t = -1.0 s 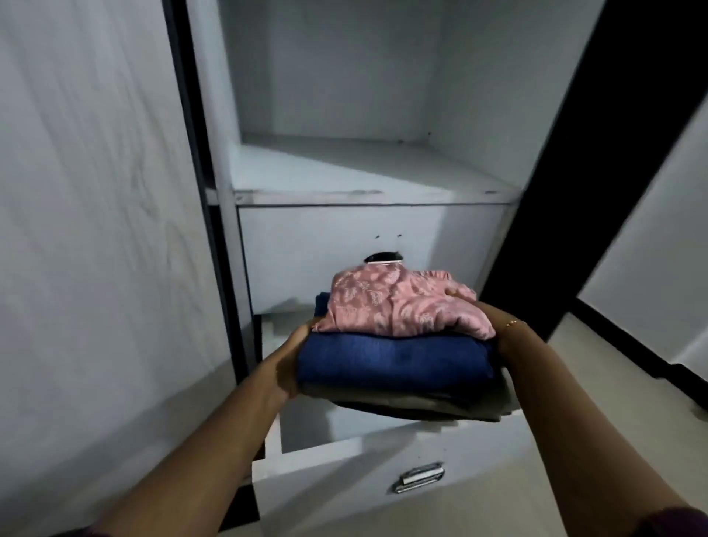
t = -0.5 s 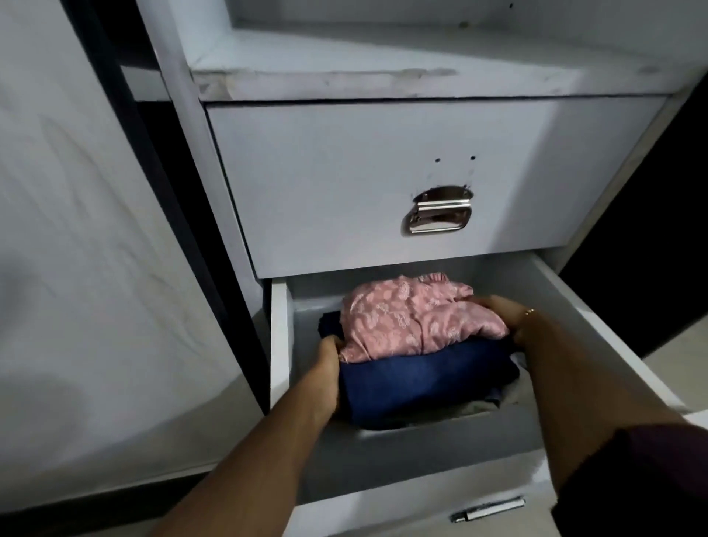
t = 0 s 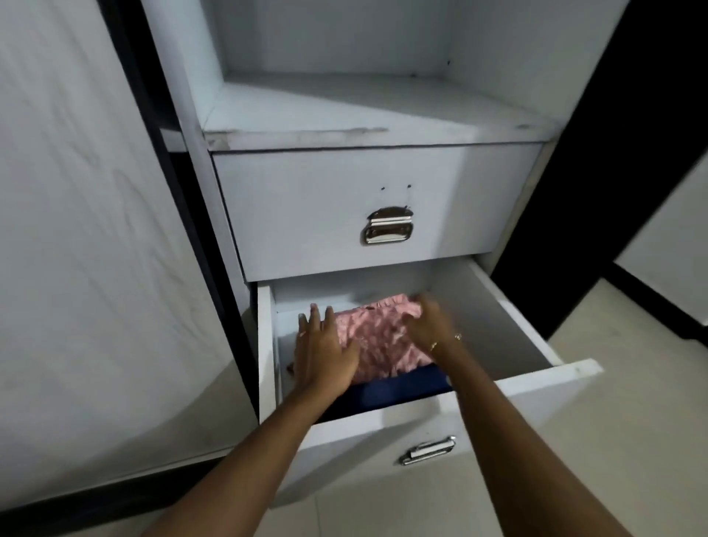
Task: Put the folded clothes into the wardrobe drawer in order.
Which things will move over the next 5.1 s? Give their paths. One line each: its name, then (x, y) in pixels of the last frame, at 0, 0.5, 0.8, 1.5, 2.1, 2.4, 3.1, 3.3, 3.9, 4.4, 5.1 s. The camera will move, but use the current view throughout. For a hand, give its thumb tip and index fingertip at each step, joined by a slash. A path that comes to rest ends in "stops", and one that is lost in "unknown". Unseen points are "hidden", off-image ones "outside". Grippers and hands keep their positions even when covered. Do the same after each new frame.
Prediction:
white drawer with metal handle: (409, 412) (419, 404) (402, 352) (371, 301) (359, 298) stops
white drawer with metal handle: hidden hidden hidden (357, 359) (357, 359) (359, 358) (367, 360) (371, 389) (390, 458) (396, 466) (396, 466)
left hand: (350, 330)/(323, 300) (360, 411)/(343, 371) (349, 344)/(335, 299) (328, 271)/(329, 237) (351, 403)/(361, 371) (363, 410)/(364, 367) (358, 417)/(363, 377) (361, 452)/(374, 410) outside/(410, 506) outside unknown
right hand: (404, 317)/(408, 300) (379, 457)/(400, 393) (351, 400)/(378, 330) (320, 289)/(350, 249) (374, 413)/(368, 374) (364, 394)/(364, 365) (375, 402)/(377, 360) (387, 441)/(389, 391) outside/(428, 488) outside unknown

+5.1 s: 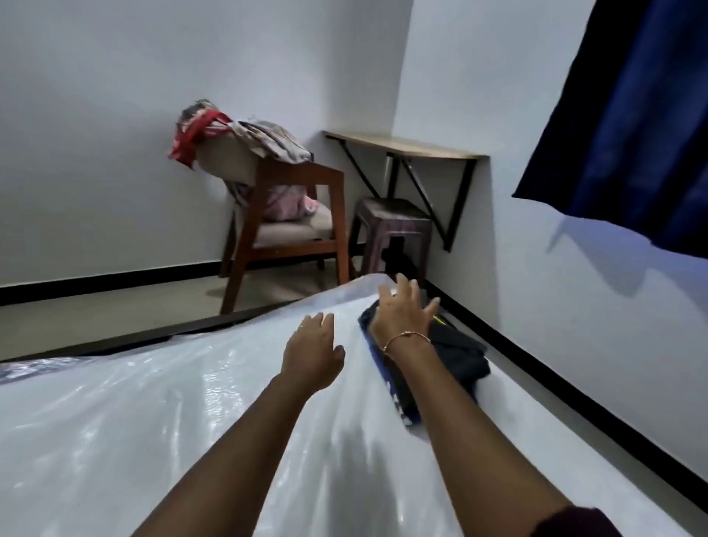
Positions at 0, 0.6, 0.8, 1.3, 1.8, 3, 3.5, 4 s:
folded clothes stack with dark collared shirt on top: (429, 354) (424, 354) (409, 354) (239, 352) (209, 362) outside outside outside
left hand: (348, 341)/(336, 314) (417, 349)/(413, 362) (403, 359)/(405, 366) (265, 357)/(279, 360) (75, 389)/(138, 378) unknown
right hand: (392, 311)/(391, 291) (426, 352)/(453, 337) (407, 349)/(434, 335) (279, 343)/(316, 349) (242, 360)/(243, 380) outside outside outside

